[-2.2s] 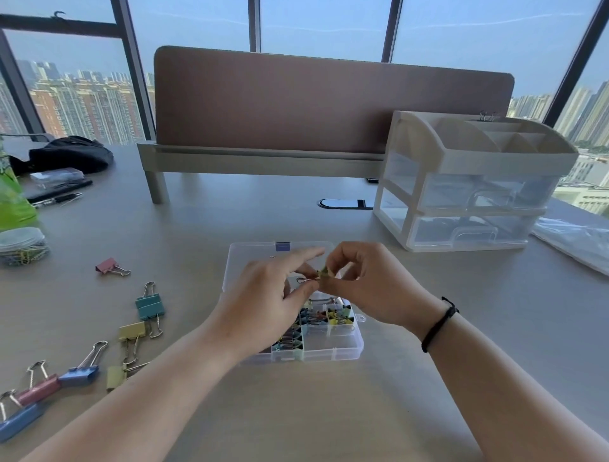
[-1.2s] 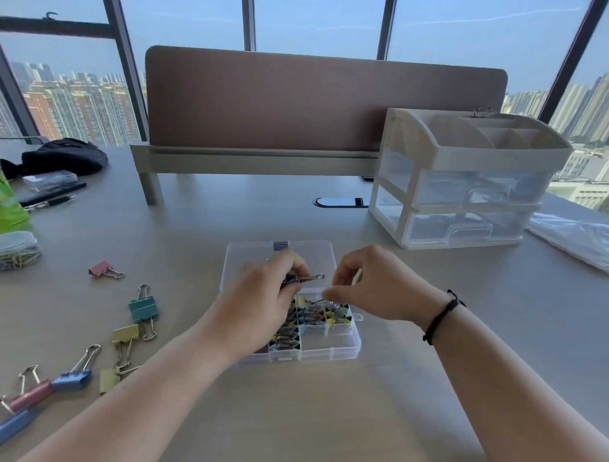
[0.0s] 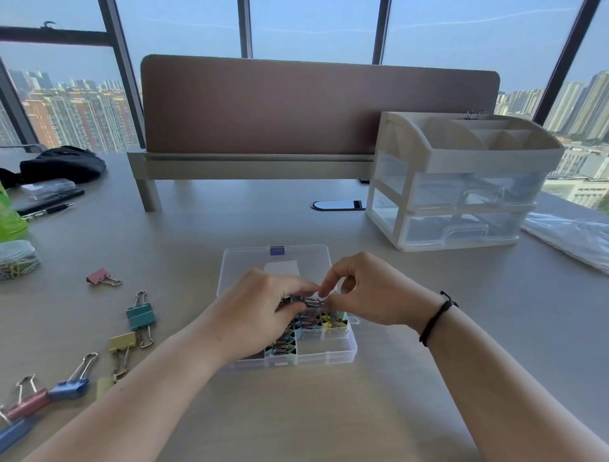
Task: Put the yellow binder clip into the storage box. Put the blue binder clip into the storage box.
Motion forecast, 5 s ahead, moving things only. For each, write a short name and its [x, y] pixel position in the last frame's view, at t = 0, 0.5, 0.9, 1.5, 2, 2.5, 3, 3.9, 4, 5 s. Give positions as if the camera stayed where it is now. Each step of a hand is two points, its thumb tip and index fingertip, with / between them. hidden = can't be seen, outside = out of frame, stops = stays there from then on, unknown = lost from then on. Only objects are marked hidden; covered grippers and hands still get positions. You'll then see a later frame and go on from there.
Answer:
small blue binder clip: [286, 302] [302, 298] [286, 275] [290, 301] [287, 302] [302, 301] [302, 301] [302, 301] [302, 301] hidden
small pink binder clip: [98, 276] [98, 276] [98, 276] [98, 276] [98, 276] [98, 276] hidden hidden hidden [183, 258]
teal binder clip: [139, 311] [139, 311] [139, 311] [139, 311] [139, 311] [139, 311] [139, 311] [136, 310] [140, 304] [210, 333]
teal binder clip: [143, 320] [143, 320] [143, 320] [143, 320] [143, 320] [143, 320] [143, 320] hidden hidden [216, 362]
yellow binder clip: [122, 341] [122, 341] [122, 341] [122, 341] [122, 341] [122, 341] [122, 341] [122, 341] [120, 346] [185, 277]
left hand: [306, 302]/[328, 287] [302, 296]/[315, 277] [285, 274]/[297, 258] [304, 301]/[316, 292] [304, 302]/[311, 300] [291, 286]/[304, 282] [127, 287]/[149, 276] [101, 319]/[120, 310] [107, 323]/[116, 320] [202, 263]/[195, 261]
right hand: [321, 301]/[321, 298] [331, 299]/[326, 292] [319, 295]/[326, 296] [331, 295]/[325, 294] [342, 284]/[325, 291] [327, 297]/[326, 297] [209, 301]/[203, 291] [113, 326]/[122, 318] [128, 316]/[125, 312] [203, 350]/[197, 340]

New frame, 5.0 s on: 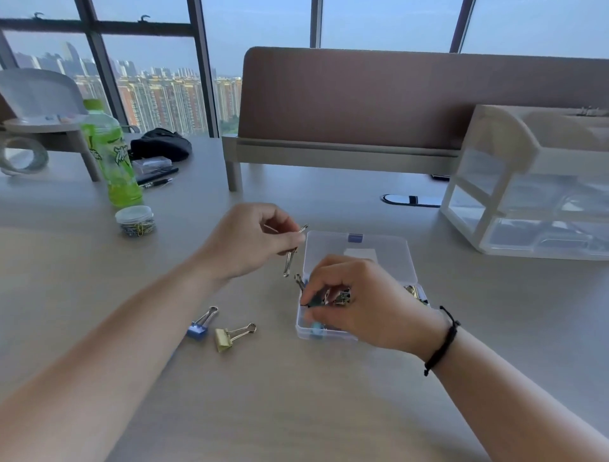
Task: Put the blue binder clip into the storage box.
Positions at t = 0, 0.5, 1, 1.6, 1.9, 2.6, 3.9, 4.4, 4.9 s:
small pink binder clip: [290, 233] [318, 257] [326, 270] hidden hidden hidden [302, 272] [300, 273] [293, 282]
teal binder clip: [313, 302] [343, 312] [344, 323] stops
teal binder clip: [317, 328] [317, 321] [317, 321] [317, 321] [315, 323] [305, 323] stops
yellow binder clip: [288, 251] [313, 275] [331, 288] [340, 288] [345, 295] [351, 300] [334, 304] [334, 304] [330, 300]
left hand: [303, 241]/[297, 237] [320, 266]/[323, 255] [330, 280]/[333, 266] [308, 272]/[317, 273] [286, 288]/[323, 317] [285, 296]/[314, 321] [308, 261]/[311, 262] [305, 258]/[312, 261] [311, 262]/[317, 270]
right hand: [306, 315]/[303, 306] [340, 324]/[332, 313] [333, 298]/[345, 287] [333, 305]/[329, 288] [329, 309]/[353, 312] [334, 313]/[372, 318] [337, 290]/[347, 283] [331, 309]/[328, 301] [333, 295]/[313, 295]

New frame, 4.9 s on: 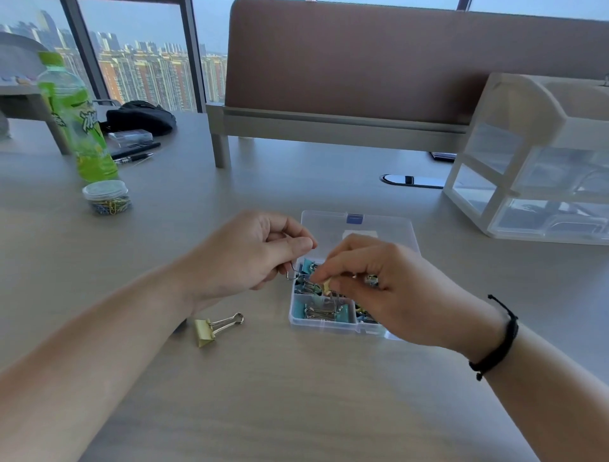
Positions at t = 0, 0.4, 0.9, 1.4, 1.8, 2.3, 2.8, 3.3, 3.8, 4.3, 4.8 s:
small pink binder clip: [285, 266] [285, 265] [319, 273] [319, 270] [330, 275] [348, 314] [347, 312] [348, 315] [344, 310] stops
yellow binder clip: [329, 287] [310, 308] stops
left hand: [307, 243]/[314, 253] [306, 241]/[309, 246] [323, 259]/[323, 243] [327, 264]/[322, 263] [328, 273]/[330, 273] [316, 323]/[318, 322] [317, 324]/[318, 323] [319, 323]/[312, 310] [323, 320]/[323, 318] stops
right hand: [332, 281]/[309, 281] [324, 288]/[296, 282] [328, 272]/[332, 261] [348, 254]/[344, 247] [337, 256]/[333, 240] [330, 285]/[321, 288] [327, 287]/[320, 286] [339, 310]/[335, 310] [345, 306]/[341, 300] [336, 309]/[342, 311] [338, 309]/[346, 314]

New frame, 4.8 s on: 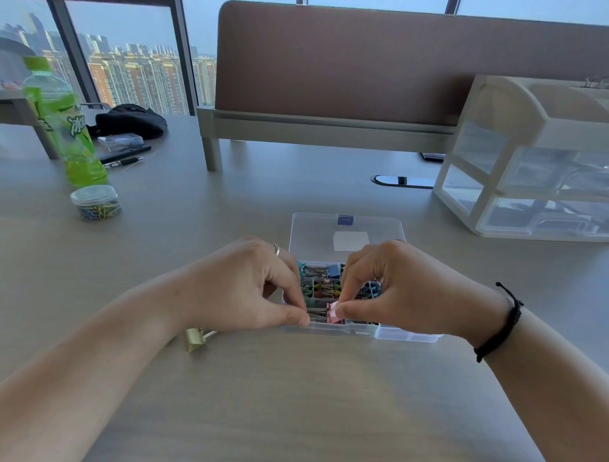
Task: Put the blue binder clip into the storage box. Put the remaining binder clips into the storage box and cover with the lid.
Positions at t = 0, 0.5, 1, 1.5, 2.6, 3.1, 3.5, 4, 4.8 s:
blue binder clip: hidden hidden hidden hidden [163, 325] [171, 332] [183, 332] [200, 331] [392, 259]
left hand: [313, 321]/[308, 322] [318, 325]/[323, 321] [309, 317]/[311, 319] [313, 324]/[310, 323] [150, 357]/[141, 326] [127, 343]/[117, 346] [151, 323]/[167, 316] [166, 361]/[185, 341] [233, 309]/[239, 302]
right hand: [328, 310]/[335, 316] [340, 305]/[339, 307] [330, 309]/[341, 315] [329, 310]/[341, 315] [131, 335]/[156, 313] [138, 324]/[180, 320] [154, 322]/[182, 319] [170, 334]/[203, 321] [378, 271]/[379, 254]

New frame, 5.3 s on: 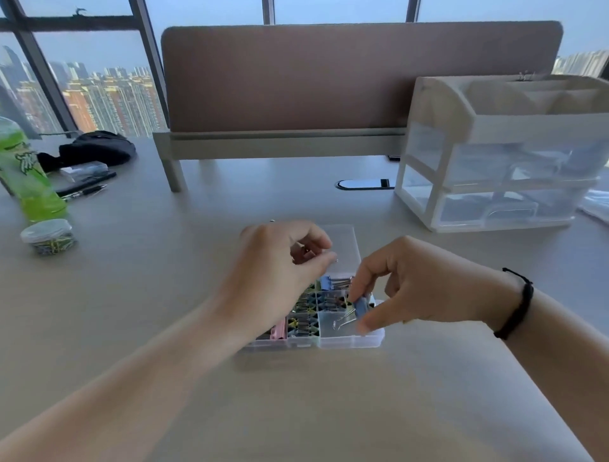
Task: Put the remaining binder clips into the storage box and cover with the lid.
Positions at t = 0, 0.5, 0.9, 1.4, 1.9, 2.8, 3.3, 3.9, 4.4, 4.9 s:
yellow binder clip: hidden hidden [371, 280] [335, 306] [328, 323] stops
blue binder clip: [362, 307] [362, 320] stops
large pink binder clip: hidden [317, 289] [312, 276] hidden hidden hidden hidden hidden [317, 267] [320, 274]
left hand: [332, 256]/[329, 253] [342, 288]/[342, 280] [335, 276]/[334, 268] [322, 256]/[320, 248] [325, 256]/[322, 246] [324, 262]/[322, 251] [324, 261]/[321, 250] [327, 262]/[324, 250] [337, 269]/[341, 259] [327, 266]/[336, 254]
right hand: [353, 326]/[351, 304] [361, 352]/[352, 327] [338, 297]/[332, 286] [345, 320]/[330, 287] [329, 325]/[326, 322] [325, 319]/[326, 322] [332, 306]/[320, 310] [330, 304]/[333, 302] [330, 290]/[334, 277] [349, 266]/[346, 249]

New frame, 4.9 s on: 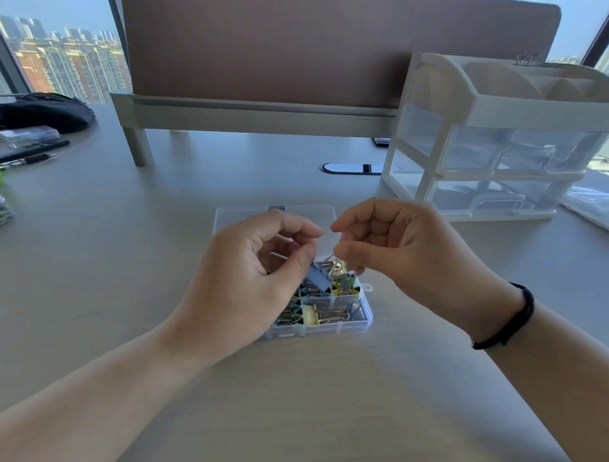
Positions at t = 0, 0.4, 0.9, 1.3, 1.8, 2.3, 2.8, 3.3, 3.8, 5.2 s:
clear plastic storage box with hinged lid: [295, 291] [295, 291] [295, 291] [295, 291] [295, 291] [295, 291] [295, 291] [272, 264] [265, 294] [272, 307]
large pink binder clip: [303, 262] [306, 269] [324, 294] [321, 302] [317, 313] [309, 310] stops
blue binder clip: [318, 277] [357, 268] [369, 267] [360, 309] [352, 309] [352, 309] [352, 309] [352, 309] [352, 309] hidden
left hand: [312, 253]/[324, 239] [318, 281]/[342, 257] [334, 308]/[334, 260] [328, 320]/[322, 317] [320, 304]/[318, 293] [298, 264]/[302, 259] [207, 236]/[201, 213] [207, 251]/[211, 229] [199, 248]/[222, 263] [272, 330]/[286, 251]
right hand: [337, 253]/[335, 234] [351, 228]/[352, 213] [348, 232]/[354, 217] [330, 286]/[323, 282] [345, 275]/[335, 278] [338, 281]/[337, 277] [352, 224]/[345, 220] [346, 246]/[332, 232] [341, 255]/[331, 261] [289, 340]/[284, 249]

